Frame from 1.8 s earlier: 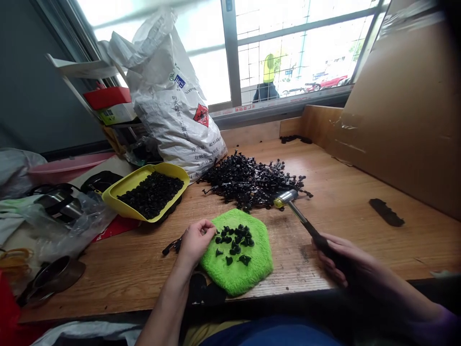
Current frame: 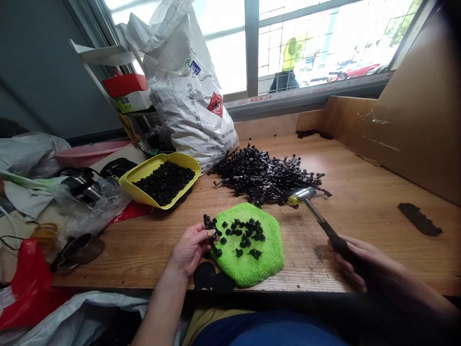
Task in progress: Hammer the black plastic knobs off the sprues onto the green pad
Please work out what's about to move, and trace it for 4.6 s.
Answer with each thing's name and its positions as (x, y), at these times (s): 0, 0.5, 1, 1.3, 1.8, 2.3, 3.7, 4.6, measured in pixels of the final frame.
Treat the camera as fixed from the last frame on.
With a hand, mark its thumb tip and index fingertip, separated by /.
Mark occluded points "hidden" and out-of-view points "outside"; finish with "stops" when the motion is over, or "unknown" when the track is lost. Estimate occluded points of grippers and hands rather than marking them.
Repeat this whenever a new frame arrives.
yellow-faced hammer with black grip: (328, 229) (328, 231) (319, 234) (271, 241) (262, 240) (273, 227) (262, 242) (268, 238)
black plastic sprue: (212, 235) (215, 237) (213, 240) (210, 242) (204, 241) (205, 240) (202, 245) (205, 237)
right hand: (342, 244)/(344, 259) (342, 242)/(342, 257) (332, 247)/(324, 243) (284, 247)/(282, 252) (277, 242)/(282, 251) (281, 237)/(280, 243) (276, 244)/(277, 251) (282, 245)/(283, 250)

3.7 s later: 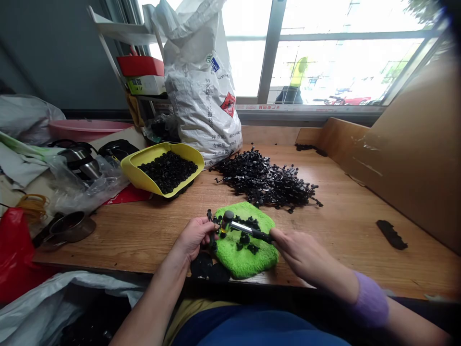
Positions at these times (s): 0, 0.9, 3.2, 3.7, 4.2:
yellow-faced hammer with black grip: (264, 237) (269, 235) (321, 228) (329, 225) (381, 231)
left hand: (219, 226)/(218, 228) (221, 224)/(218, 218) unknown
right hand: (278, 241)/(277, 247) (282, 242)/(281, 248) (329, 236)/(324, 244) (341, 233)/(330, 239) (383, 239)/(373, 241)

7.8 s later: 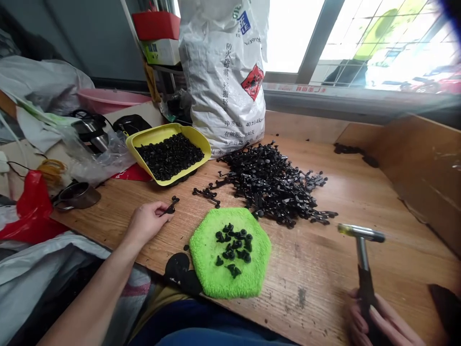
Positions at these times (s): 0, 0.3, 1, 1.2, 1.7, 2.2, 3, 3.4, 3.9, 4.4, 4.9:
yellow-faced hammer with black grip: hidden hidden (279, 252) (274, 250) (261, 249) (278, 242) (283, 246) (268, 237) (278, 239) (280, 238) (274, 238)
black plastic sprue: (171, 207) (178, 219) (211, 226) (211, 228) (210, 226) (212, 227) (216, 225) (213, 225) (214, 225) (205, 228) (205, 233)
left hand: (175, 213)/(171, 210) (186, 214)/(185, 210) (217, 219)/(210, 217) (218, 219)/(209, 218) (216, 219)/(207, 217) (218, 220)/(214, 217) (226, 221)/(225, 217) (221, 219)/(223, 214) (221, 217)/(221, 210) (214, 222)/(214, 216) (215, 226)/(216, 222)

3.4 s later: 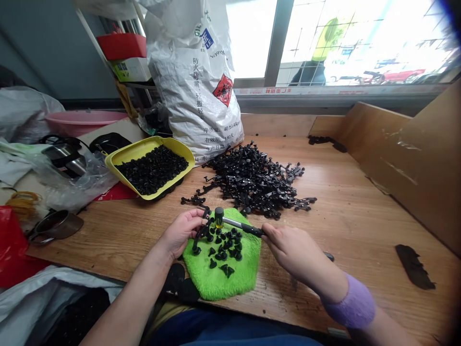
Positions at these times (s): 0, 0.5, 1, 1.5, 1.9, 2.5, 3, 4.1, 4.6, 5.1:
yellow-faced hammer with black grip: (255, 232) (264, 232) (265, 230) (260, 231) (255, 231) (253, 230) (245, 237) (279, 225) (296, 219) (291, 221)
black plastic sprue: (202, 230) (203, 230) (194, 235) (195, 239) (195, 240) (195, 242) (194, 242) outside hidden hidden
left hand: (210, 223)/(211, 217) (208, 221)/(208, 215) (202, 227)/(202, 221) (204, 231)/(205, 227) (205, 231)/(206, 226) (204, 232)/(204, 227) (202, 233)/(202, 228) (72, 331)/(70, 331) unknown
right hand: (268, 236)/(273, 244) (277, 239)/(279, 246) (277, 237)/(277, 245) (273, 240)/(276, 248) (267, 238)/(273, 248) (265, 239)/(267, 248) (261, 243)/(265, 252) unknown

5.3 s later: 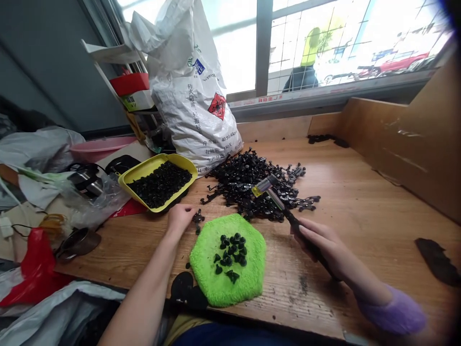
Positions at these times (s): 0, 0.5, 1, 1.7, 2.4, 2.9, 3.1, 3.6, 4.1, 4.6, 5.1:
yellow-faced hammer with black grip: (292, 219) (277, 227) (277, 229) (272, 231) (263, 241) (265, 235) (260, 241) (279, 252) (284, 253) (282, 254) (272, 254)
black plastic sprue: (197, 219) (186, 240) (205, 229) (216, 229) (215, 230) (215, 229) (213, 232) (196, 263) (205, 250) (202, 257) (202, 257)
left hand: (199, 209)/(196, 209) (193, 242)/(188, 238) (209, 221)/(210, 216) (222, 223)/(222, 216) (222, 225)/(218, 218) (222, 227)/(218, 219) (218, 224)/(215, 218) (199, 261)/(200, 254) (210, 239)/(206, 237) (208, 247)/(208, 245) (209, 247)/(209, 245)
right hand: (301, 225)/(292, 235) (290, 233)/(279, 239) (290, 238)/(276, 224) (285, 239)/(269, 224) (278, 247)/(278, 252) (273, 246)/(276, 254) (274, 245)/(277, 252) (294, 261)/(290, 262) (298, 263)/(291, 262) (297, 265)/(295, 270) (285, 263)/(286, 272)

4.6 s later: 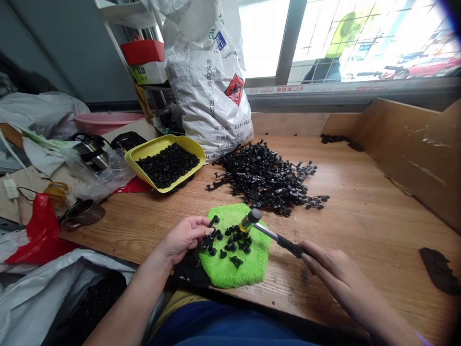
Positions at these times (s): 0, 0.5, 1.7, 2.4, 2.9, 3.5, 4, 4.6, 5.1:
yellow-faced hammer with black grip: (289, 245) (279, 244) (263, 238) (295, 244) (323, 249) (335, 254) (333, 250) (328, 251) (327, 252)
black plastic sprue: (218, 182) (218, 182) (218, 182) (218, 182) (218, 182) (218, 182) (216, 178) (205, 221) (212, 220)
right hand: (304, 257)/(300, 261) (293, 254)/(291, 263) (280, 247)/(281, 254) unknown

